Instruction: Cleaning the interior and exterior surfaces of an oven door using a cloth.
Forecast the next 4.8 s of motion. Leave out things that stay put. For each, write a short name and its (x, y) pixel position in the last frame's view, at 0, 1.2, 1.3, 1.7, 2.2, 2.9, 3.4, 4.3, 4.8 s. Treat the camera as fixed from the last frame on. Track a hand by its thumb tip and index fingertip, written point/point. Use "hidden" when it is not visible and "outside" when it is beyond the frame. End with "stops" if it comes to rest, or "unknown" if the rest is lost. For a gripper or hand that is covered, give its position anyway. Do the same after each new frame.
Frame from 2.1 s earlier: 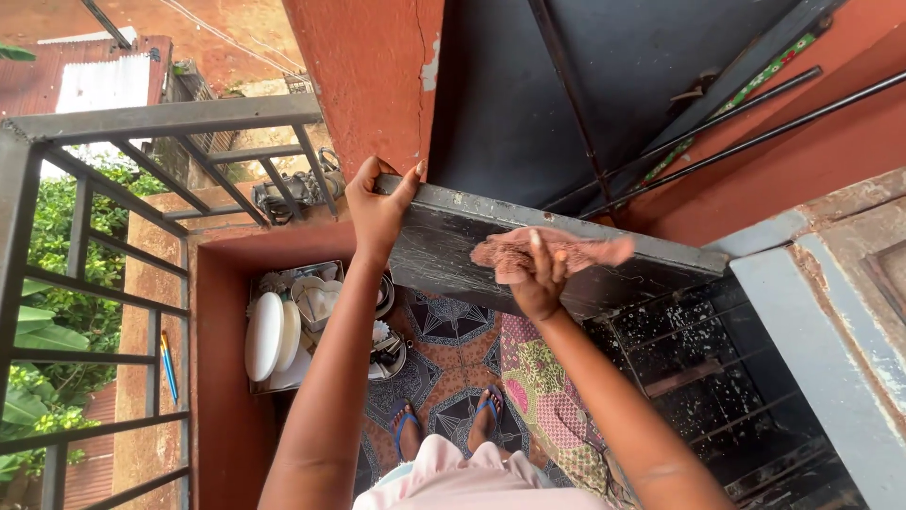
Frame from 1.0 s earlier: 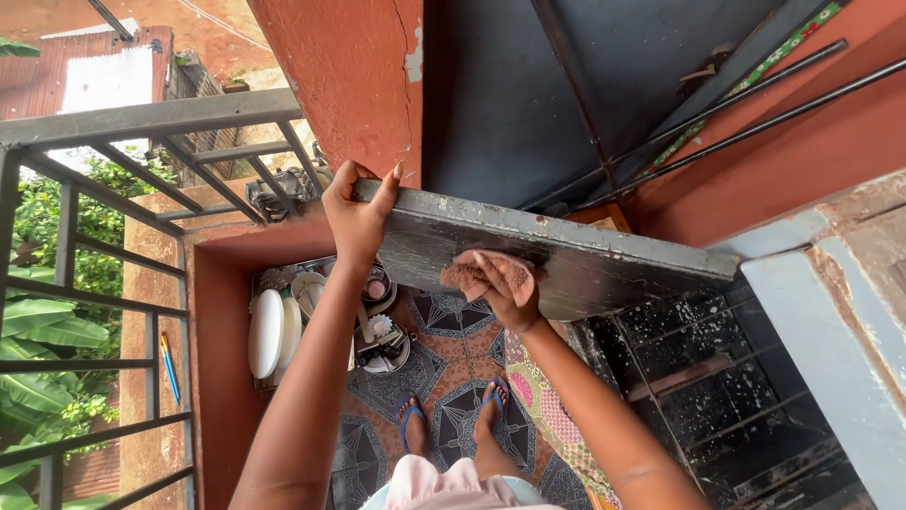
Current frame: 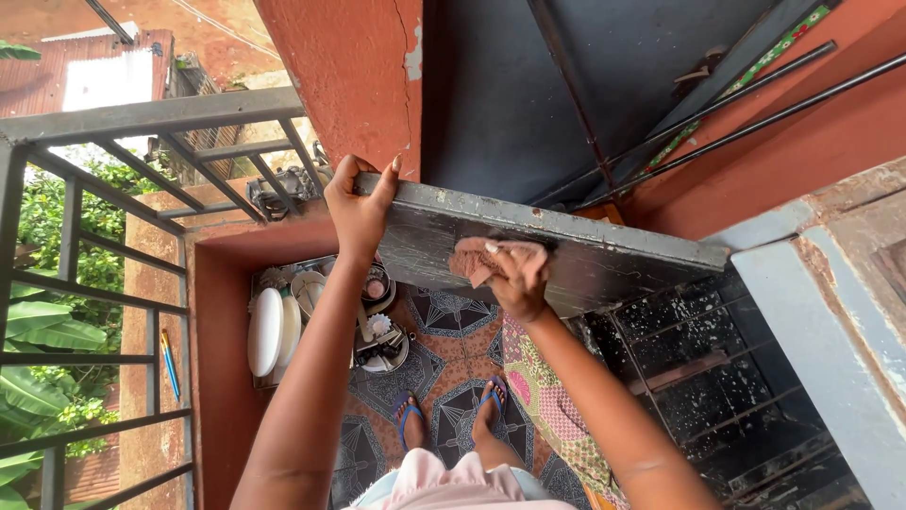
pink cleaning cloth: (497, 259) (508, 249) (493, 256) (468, 274) (513, 244) (484, 288) (517, 262) (480, 287) (493, 269)
right hand: (485, 267)/(485, 259) (499, 253)/(493, 254) (491, 258)/(484, 256) (474, 287)/(475, 287) (499, 247)/(505, 248) (489, 297)/(486, 294) (516, 268)/(513, 272) (487, 299)/(487, 297) (493, 282)/(495, 284)

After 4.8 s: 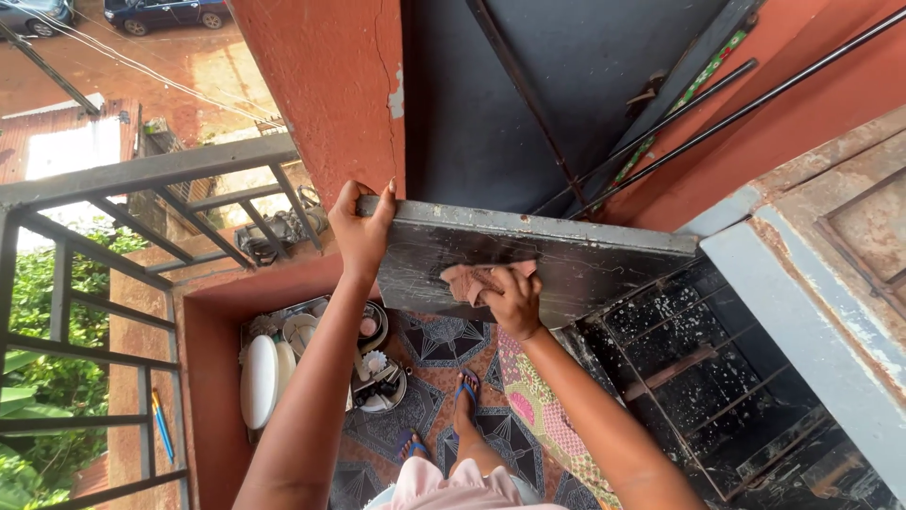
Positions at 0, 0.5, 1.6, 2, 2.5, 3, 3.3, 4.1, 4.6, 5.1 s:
pink cleaning cloth: (483, 280) (510, 258) (505, 264) (520, 238) (457, 302) (476, 271) (506, 241) (466, 306) (481, 280) (502, 255)
right hand: (484, 293)/(486, 295) (504, 265)/(496, 261) (508, 275)/(499, 274) (514, 247)/(511, 251) (463, 311)/(456, 308) (482, 285)/(474, 281) (506, 248)/(503, 249) (476, 315)/(465, 312) (488, 294)/(479, 291) (504, 263)/(497, 257)

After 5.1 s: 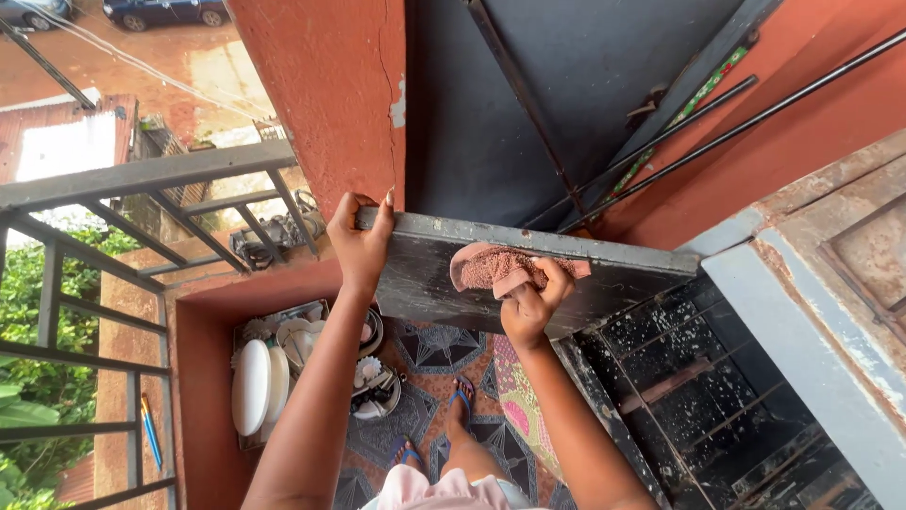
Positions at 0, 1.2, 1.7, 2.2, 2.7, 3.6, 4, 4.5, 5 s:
pink cleaning cloth: (505, 268) (484, 283) (510, 255) (459, 316) (479, 296) (465, 293) (441, 322) (455, 298) (520, 282)
left hand: (387, 198)/(374, 213) (385, 191)/(372, 207) (385, 197)/(371, 212) (384, 196)/(370, 212) (386, 193)/(373, 208) (390, 181)/(372, 199) (389, 178)/(372, 202) (381, 175)/(367, 196) (381, 180)/(368, 201)
right hand: (508, 276)/(501, 270) (491, 296)/(487, 295) (508, 266)/(513, 264) (469, 327)/(462, 325) (484, 308)/(477, 305) (469, 302)/(468, 301) (450, 336)/(444, 326) (463, 310)/(466, 308) (517, 286)/(524, 287)

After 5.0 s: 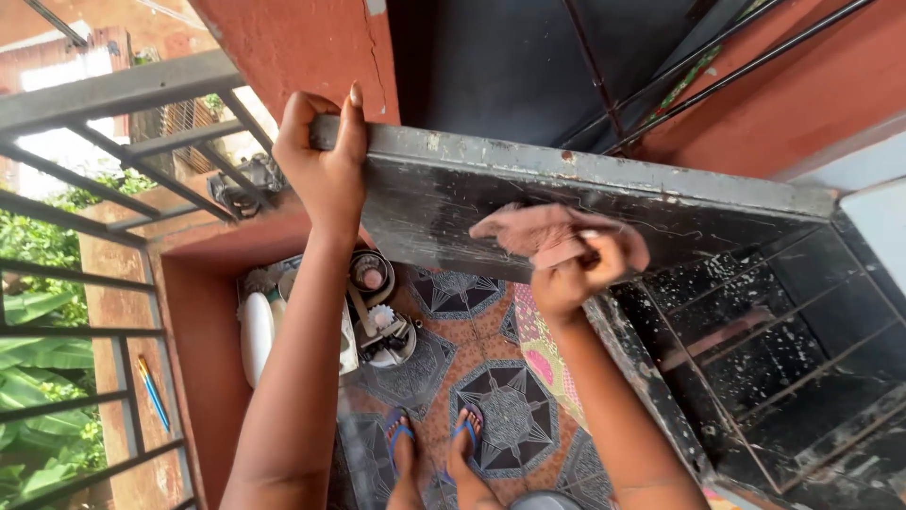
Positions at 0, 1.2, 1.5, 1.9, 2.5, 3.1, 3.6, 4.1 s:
pink cleaning cloth: (552, 234) (491, 261) (545, 240) (499, 245) (472, 282) (548, 251) (542, 253) (472, 286)
left hand: (353, 92)/(338, 126) (357, 109)/(342, 138) (367, 112)/(346, 140) (374, 98)/(352, 136) (372, 99)/(355, 132) (373, 101)/(353, 132) (373, 101)/(355, 127) (367, 95)/(360, 118)
right hand: (548, 240)/(557, 240) (504, 263)/(500, 274) (552, 245)/(562, 236) (476, 240)/(499, 238) (460, 294)/(460, 285) (531, 260)/(546, 254) (501, 255)/(541, 241) (467, 297)/(463, 289)

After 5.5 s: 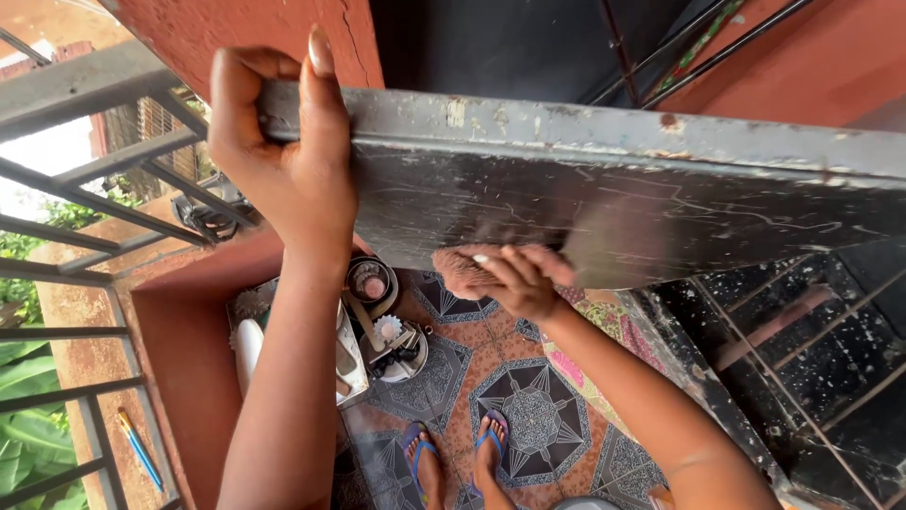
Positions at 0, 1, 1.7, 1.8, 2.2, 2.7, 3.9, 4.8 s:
pink cleaning cloth: (488, 268) (513, 245) (502, 259) (482, 269) (473, 286) (476, 268) (479, 288) (520, 229)
left hand: (315, 45)/(307, 98) (309, 42)/(302, 83) (311, 54)/(300, 96) (306, 48)/(297, 90) (308, 46)/(307, 90) (285, 22)/(285, 77) (280, 30)/(277, 87) (267, 48)/(265, 85)
right hand: (476, 289)/(468, 277) (504, 275)/(520, 271) (514, 282)/(503, 261) (479, 281)/(470, 276) (477, 302)/(464, 296) (479, 291)/(474, 285) (483, 304)/(474, 298) (513, 255)/(534, 260)

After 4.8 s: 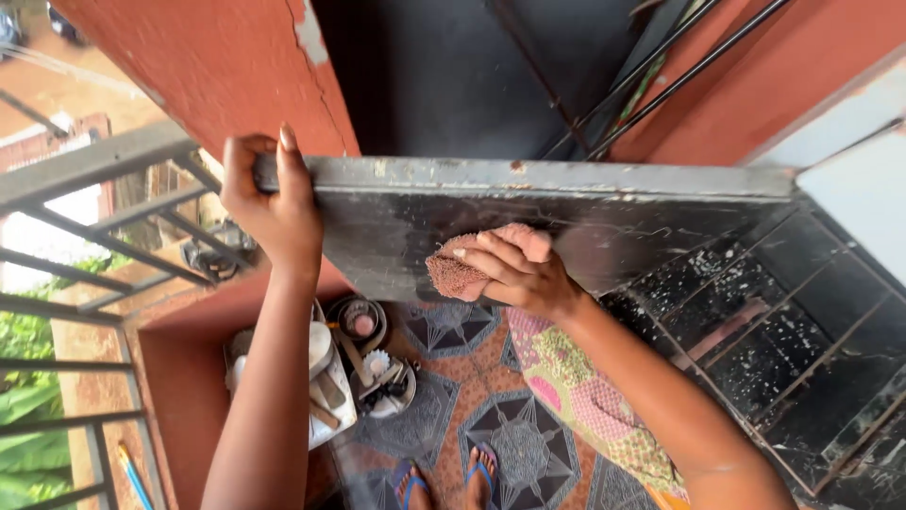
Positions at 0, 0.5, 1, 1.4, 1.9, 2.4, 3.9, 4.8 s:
pink cleaning cloth: (481, 261) (521, 271) (479, 321) (484, 319) (471, 262) (574, 276) (620, 236) (467, 318)
left hand: (282, 131)/(279, 154) (285, 130)/(280, 157) (290, 111)/(285, 146) (296, 112)/(295, 145) (302, 122)/(293, 142) (295, 116)/(288, 145) (292, 112)/(289, 141) (288, 102)/(282, 133)
right hand: (476, 283)/(494, 286) (495, 289)/(504, 285) (471, 338)/(460, 316) (480, 335)/(462, 317) (459, 293)/(469, 280) (501, 278)/(521, 252) (575, 225)/(619, 225) (457, 324)/(447, 316)

